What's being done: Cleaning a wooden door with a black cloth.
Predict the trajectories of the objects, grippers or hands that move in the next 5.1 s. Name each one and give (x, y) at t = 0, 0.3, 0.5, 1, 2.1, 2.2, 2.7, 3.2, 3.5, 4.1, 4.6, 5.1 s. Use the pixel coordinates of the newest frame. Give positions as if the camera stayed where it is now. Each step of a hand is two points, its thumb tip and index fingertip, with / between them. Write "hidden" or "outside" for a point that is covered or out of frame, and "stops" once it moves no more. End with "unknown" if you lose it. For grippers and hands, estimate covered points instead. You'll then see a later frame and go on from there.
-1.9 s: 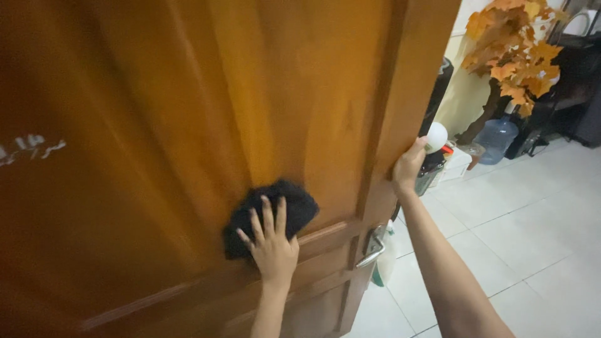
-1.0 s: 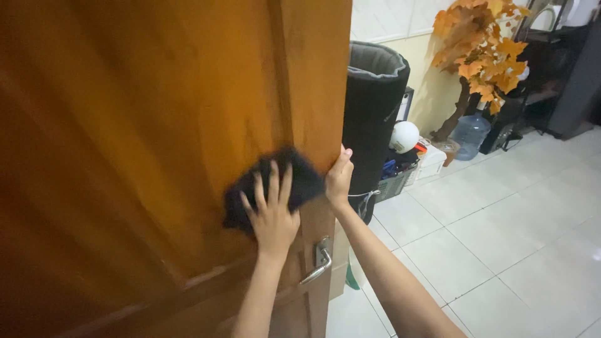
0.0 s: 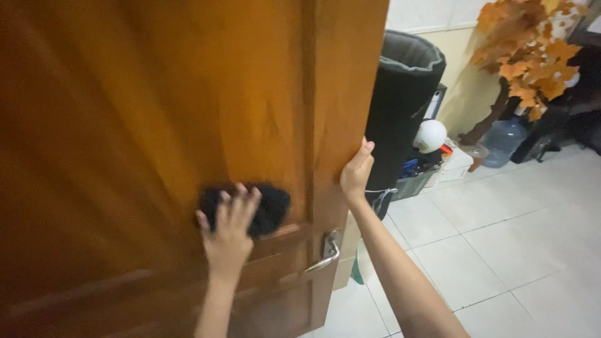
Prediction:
black cloth: (244, 209) (212, 179) (241, 224) (196, 244) (273, 100) (262, 68) (216, 181) (99, 43) (124, 207) (18, 242) outside outside
brown wooden door: (155, 164) (138, 175) (140, 176) (83, 165) stops
left hand: (229, 221)/(256, 192) (223, 207)/(214, 160) (247, 251)/(244, 204) (168, 228)/(185, 226) unknown
right hand: (368, 144)/(344, 137) (369, 146)/(345, 136) (366, 147)/(344, 135) (285, 200)/(291, 186) (237, 117)/(269, 98) (220, 91)/(246, 64) (228, 201)/(207, 170) (128, 102)/(56, 64) (158, 208)/(102, 220) (81, 249)/outside outside outside

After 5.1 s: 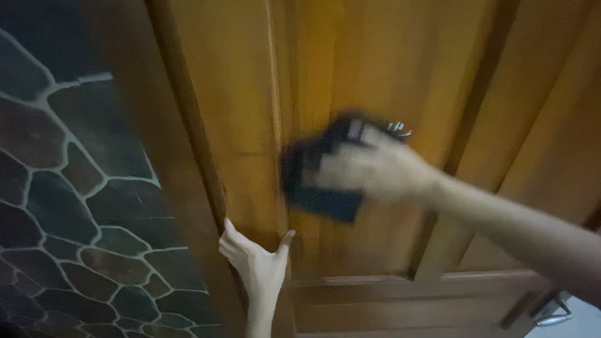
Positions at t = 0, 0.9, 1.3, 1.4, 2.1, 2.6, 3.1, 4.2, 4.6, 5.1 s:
black cloth: (338, 167) (374, 66) (341, 272) (352, 265) (341, 279) (348, 193) (394, 162) (430, 251) (589, 51) (502, 213)
left hand: (293, 232)/(225, 219) (285, 239)/(223, 222) (286, 233)/(223, 220) (286, 233)/(224, 220) (288, 233)/(224, 222) (288, 235)/(224, 222) (291, 232)/(225, 220) (347, 243)/(313, 223) (444, 214)/(424, 181) (456, 200)/(442, 173)
right hand: (365, 180)/(325, 175) (368, 103)/(344, 70) (357, 284)/(332, 269) (367, 271)/(341, 262) (348, 286)/(331, 271) (328, 216)/(326, 188) (378, 185)/(378, 157) (444, 257)/(421, 251) (542, 87)/(547, 53) (524, 224)/(499, 214)

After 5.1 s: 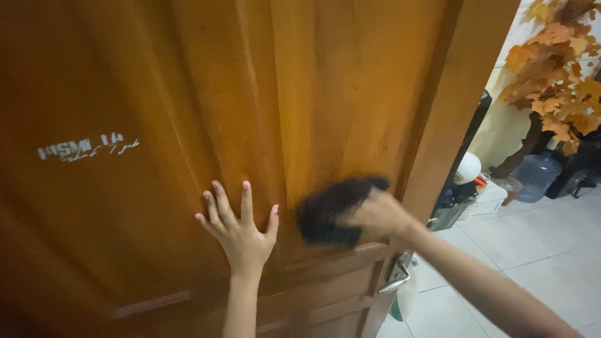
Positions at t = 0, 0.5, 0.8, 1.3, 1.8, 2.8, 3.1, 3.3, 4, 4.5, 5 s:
black cloth: (338, 210) (346, 180) (356, 196) (405, 190) (374, 260) (236, 322) (281, 298) (258, 300) (102, 158) (116, 277) (19, 228)
left hand: (276, 207)/(245, 183) (275, 207)/(244, 182) (275, 211)/(243, 189) (277, 209)/(244, 187) (280, 212)/(248, 187) (91, 323)/outside (73, 330)/outside (42, 337)/(1, 320) outside/(13, 319) outside/(25, 316) outside
right hand: (357, 218)/(333, 212) (350, 207)/(327, 188) (370, 208)/(345, 199) (386, 212)/(393, 188) (350, 277)/(362, 255) outside/(235, 318) (258, 317)/(262, 293) (226, 323)/(251, 299) (93, 164)/(61, 140) (137, 288)/(82, 293) (39, 248)/outside

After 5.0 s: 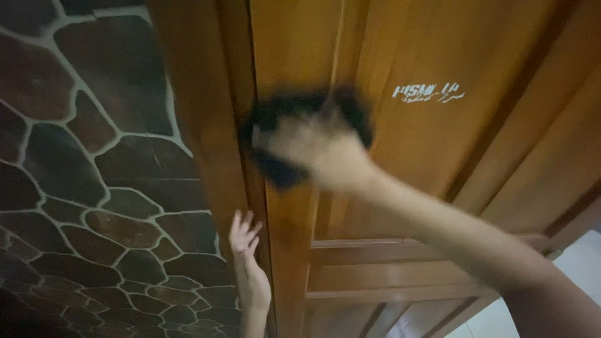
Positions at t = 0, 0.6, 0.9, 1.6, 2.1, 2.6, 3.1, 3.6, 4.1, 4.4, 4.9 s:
black cloth: (305, 133) (418, 62) (408, 147) (570, 4) (538, 72) (509, 156) outside outside outside (537, 212) (533, 216)
left hand: (236, 243)/(237, 213) (298, 212)/(268, 187) (343, 193)/(326, 161) (431, 172)/(432, 136) (439, 155)/(426, 122) (504, 130)/(502, 89) (503, 128)/(507, 94) (499, 135)/(499, 101) stops
right hand: (305, 155)/(270, 144) (422, 90)/(396, 77) (419, 169)/(396, 160) (546, 60)/(529, 30) (557, 95)/(538, 83) (521, 168)/(499, 160) outside outside (579, 178)/(596, 161) (515, 226)/(536, 209) (516, 235)/(528, 213)

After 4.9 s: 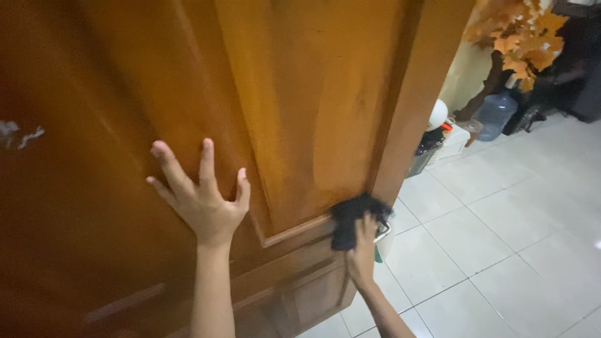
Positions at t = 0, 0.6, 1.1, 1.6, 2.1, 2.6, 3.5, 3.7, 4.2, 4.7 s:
black cloth: (359, 220) (255, 293) (173, 214) (69, 324) (62, 313) (55, 302) (186, 243) (169, 89) (182, 203) (270, 218)
left hand: (240, 171)/(205, 142) (194, 258)/(179, 237) (37, 332)/outside outside outside outside outside outside (80, 305)/(46, 275) (174, 256)/(140, 227)
right hand: (347, 244)/(354, 218) (266, 299)/(243, 286) (186, 224)/(163, 203) (112, 321)/outside unknown

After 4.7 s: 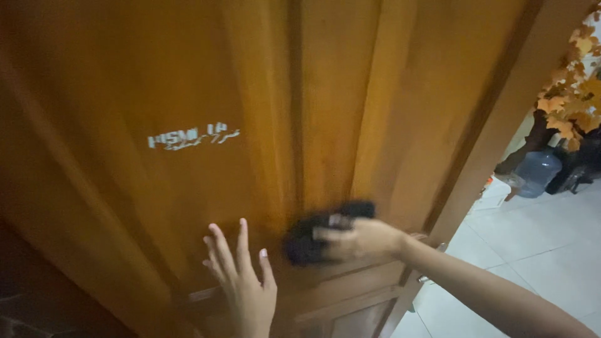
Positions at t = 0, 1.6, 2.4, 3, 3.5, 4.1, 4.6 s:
black cloth: (327, 233) (335, 314) (354, 290) (375, 87) (375, 142) (378, 133) outside
brown wooden door: (319, 164) (319, 164) (319, 164) (322, 147) (341, 126) (337, 127) (348, 128)
right hand: (351, 243)/(336, 250) (347, 304)/(339, 305) (429, 246)/(417, 235) (484, 92)/(472, 86) (490, 89)/(470, 86) (490, 89)/(465, 91) (500, 88)/(469, 86)

